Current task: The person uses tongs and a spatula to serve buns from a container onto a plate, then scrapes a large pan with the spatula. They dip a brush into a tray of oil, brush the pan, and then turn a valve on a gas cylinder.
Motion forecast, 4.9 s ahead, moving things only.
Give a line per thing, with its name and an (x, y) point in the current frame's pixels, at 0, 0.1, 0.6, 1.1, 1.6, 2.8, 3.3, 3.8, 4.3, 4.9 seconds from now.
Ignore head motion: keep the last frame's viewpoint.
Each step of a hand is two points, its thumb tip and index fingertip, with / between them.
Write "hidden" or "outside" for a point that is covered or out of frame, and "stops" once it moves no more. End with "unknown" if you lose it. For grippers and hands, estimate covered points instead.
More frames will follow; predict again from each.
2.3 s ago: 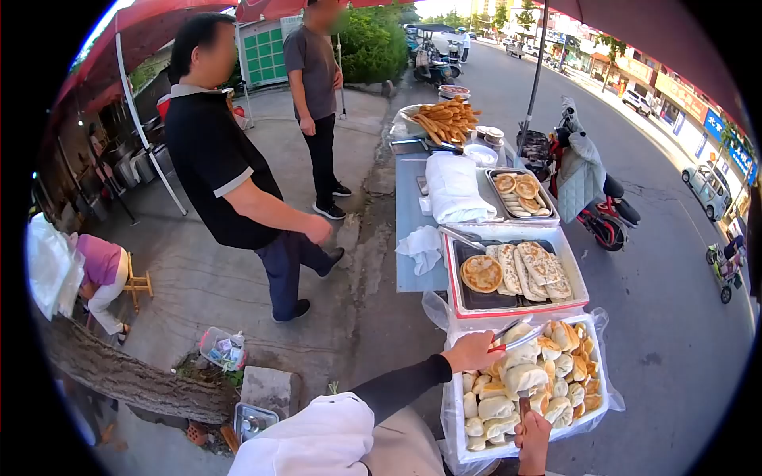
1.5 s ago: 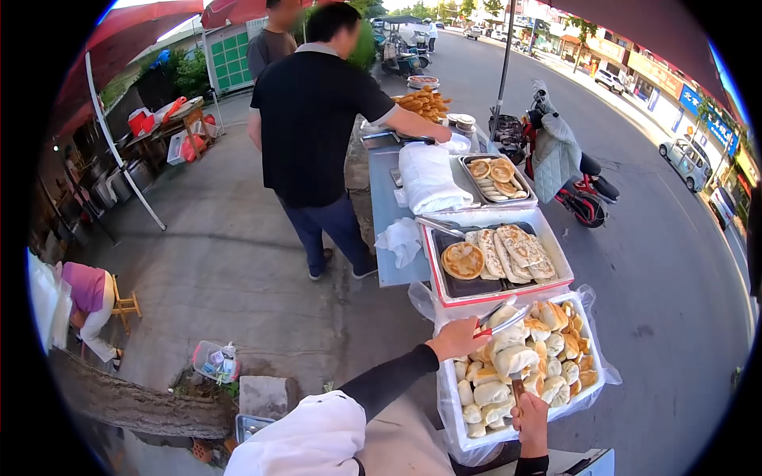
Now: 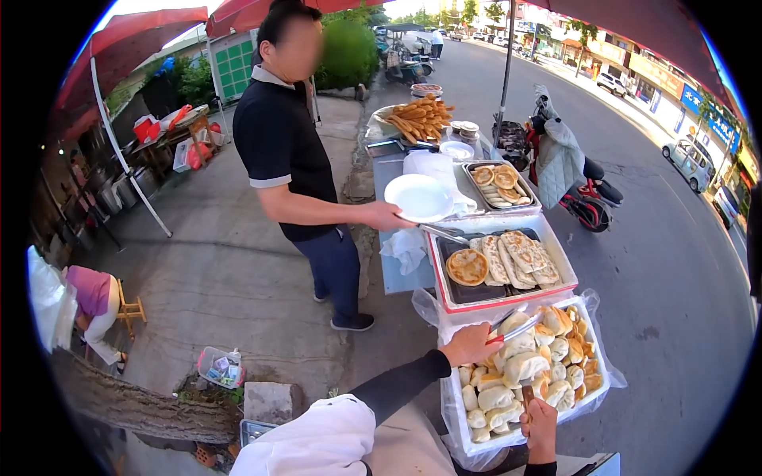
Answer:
metal tongs with red handles: (508, 330) (508, 329) (495, 319) (485, 313) (477, 315) (475, 370) (512, 368) (516, 352) (525, 463) outside
metal spatula with wooden handle: (527, 392) (528, 391) (524, 380) (517, 371) (517, 366) (516, 403) (548, 397) (556, 443) outside hidden
white pan-fried bun: (516, 332) (515, 331) (508, 319) (500, 317) (490, 314) (493, 326) (493, 326) (493, 326) hidden hidden
white pan-fried bun: (525, 368) (524, 367) (518, 356) (510, 345) (499, 343) (503, 353) (532, 357) (531, 351) (541, 350) (541, 350)
left hand: (500, 345)/(484, 336) (500, 344)/(484, 335) (488, 338)/(471, 330) (478, 331)/(461, 326) (469, 340)/(454, 320) (455, 387)/(459, 361) (498, 382)/(499, 359) (501, 363)/(500, 344) (511, 464)/(508, 475) outside
right hand: (533, 399)/(524, 406) (534, 399)/(525, 405) (532, 393)/(521, 395) (521, 382)/(516, 388) (528, 378)/(524, 387) (518, 440)/(519, 425) (553, 421)/(545, 424) outside/(546, 472) outside unknown

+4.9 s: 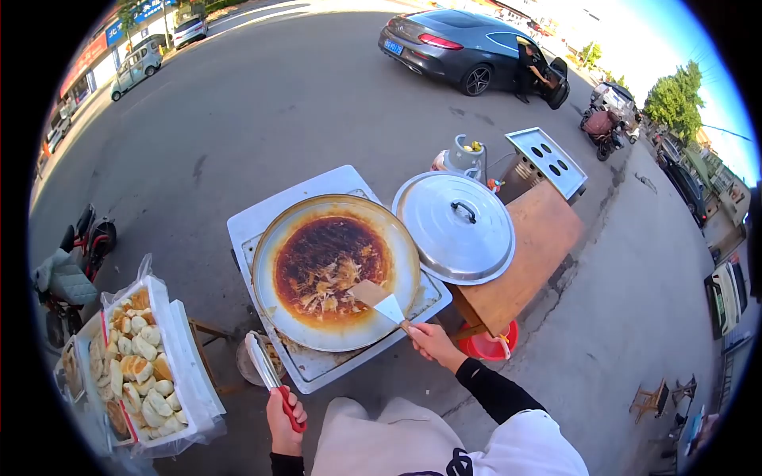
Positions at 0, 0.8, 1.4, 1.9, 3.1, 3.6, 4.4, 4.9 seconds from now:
metal tongs with red handles: (273, 380) (312, 402) (343, 416) hidden (331, 421) (248, 415) (224, 404) (230, 405)
metal spatula with wooden handle: (387, 308) (396, 218) (398, 224) (406, 249) (393, 303) (339, 338) (271, 253) (313, 326)
right hand: (409, 333)/(409, 337) (387, 195)/(391, 190) (391, 196)/(391, 196) (407, 221)/(403, 220) (412, 283)/(415, 280) (361, 340)/(373, 345) (272, 262)/(272, 270) (331, 340)/(340, 350)

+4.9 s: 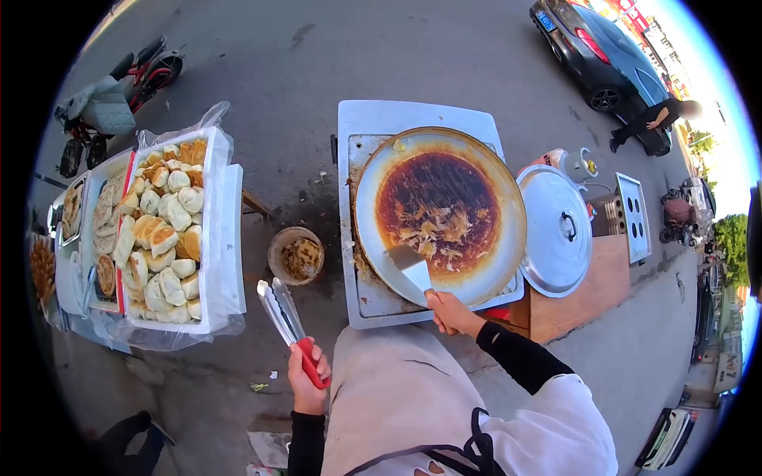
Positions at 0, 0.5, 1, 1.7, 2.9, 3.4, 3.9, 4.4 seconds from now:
metal tongs with red handles: (285, 332) (290, 333) (311, 328) (334, 293) (355, 299) (363, 301) (384, 291) (379, 302)
metal spatula with wooden handle: (416, 273) (469, 295) (390, 208) (477, 179) (516, 278) (524, 230) (519, 194) (493, 156)
right hand: (430, 297)/(432, 310) (495, 298)/(501, 304) (403, 232)/(409, 249) (476, 193)/(477, 209) (513, 303)/(514, 295) (529, 247)/(525, 243) (530, 215)/(525, 207) (513, 175)/(504, 167)

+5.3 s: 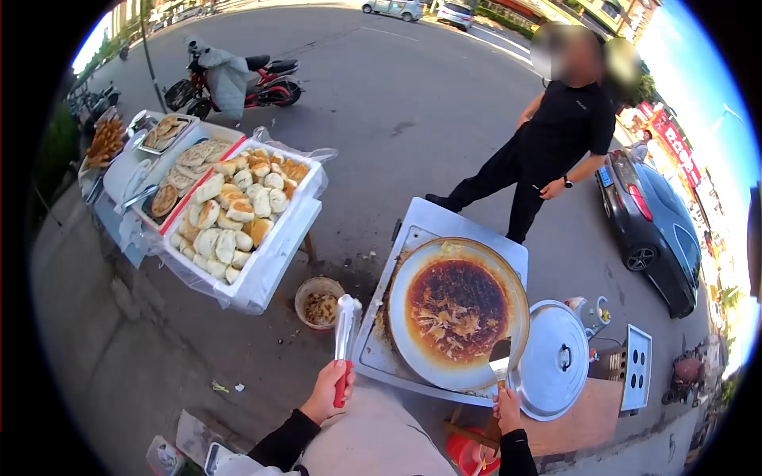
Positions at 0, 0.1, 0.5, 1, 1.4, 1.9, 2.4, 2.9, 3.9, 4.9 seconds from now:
metal tongs with red handles: (344, 347) (339, 346) (310, 359) (315, 377) (339, 375) (307, 384) (83, 414) hidden hidden (269, 312)
metal spatula with wooden handle: (500, 365) (497, 373) (481, 359) (467, 357) (476, 363) (469, 360) (472, 364) (469, 364) (464, 372) (476, 369)
left hand: (339, 362)/(350, 369) (338, 362)/(347, 370) (311, 375)/(324, 380) (314, 394)/(332, 396) (338, 393)/(355, 393) (316, 396)/(330, 398) (119, 456)/(127, 447) unknown
right hand: (501, 391)/(497, 392) (497, 398)/(493, 399) (482, 384)/(479, 384) (467, 377)/(462, 378) (474, 385)/(471, 388) (470, 381)/(466, 382) (470, 384)/(467, 384) (465, 382)/(462, 380) (460, 391)/(457, 390) (462, 398)/(462, 395)

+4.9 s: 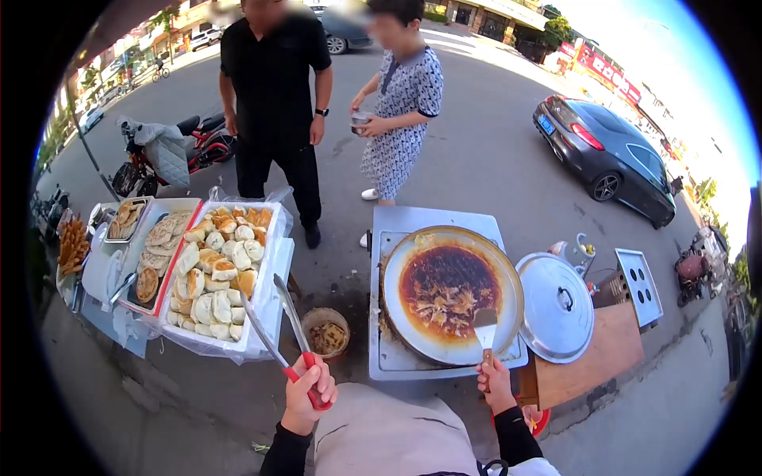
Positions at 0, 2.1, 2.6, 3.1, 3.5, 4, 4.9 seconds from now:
metal tongs with red handles: (288, 343) hidden hidden hidden (388, 378) (397, 359) (349, 394)
metal spatula with wooden handle: (486, 334) hidden hidden hidden (439, 230) (455, 266) (420, 254)

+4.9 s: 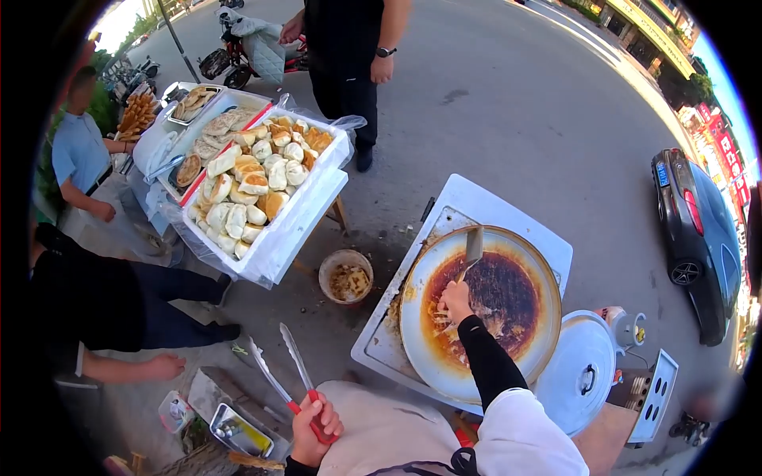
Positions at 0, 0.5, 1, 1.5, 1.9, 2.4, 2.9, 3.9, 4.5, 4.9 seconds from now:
metal tongs with red handles: (292, 381) (333, 356) (356, 365) (344, 382) (344, 385) (347, 381) (348, 391) (296, 403) (336, 446) (357, 459)
metal spatula with wooden handle: (472, 255) (527, 322) (556, 268) (446, 276) (481, 254) (554, 273) (451, 265) (508, 359) (512, 358) (541, 348)
left hand: (317, 403)/(321, 403) (352, 384)/(355, 384) (378, 387)/(382, 388) (373, 403)/(375, 403) (375, 404)/(376, 404) (374, 400)/(375, 402) (376, 409)/(378, 410) (323, 431)/(321, 434) (369, 465)/(368, 463) (388, 474)/(387, 471)
right hand: (451, 283)/(447, 288) (539, 352)/(539, 351) (576, 278)/(577, 275) (477, 256)/(472, 252) (507, 247)/(507, 245) (573, 280)/(572, 279) (479, 255)/(478, 250) (526, 397)/(527, 389) (538, 372)/(544, 366) (560, 347)/(568, 340)

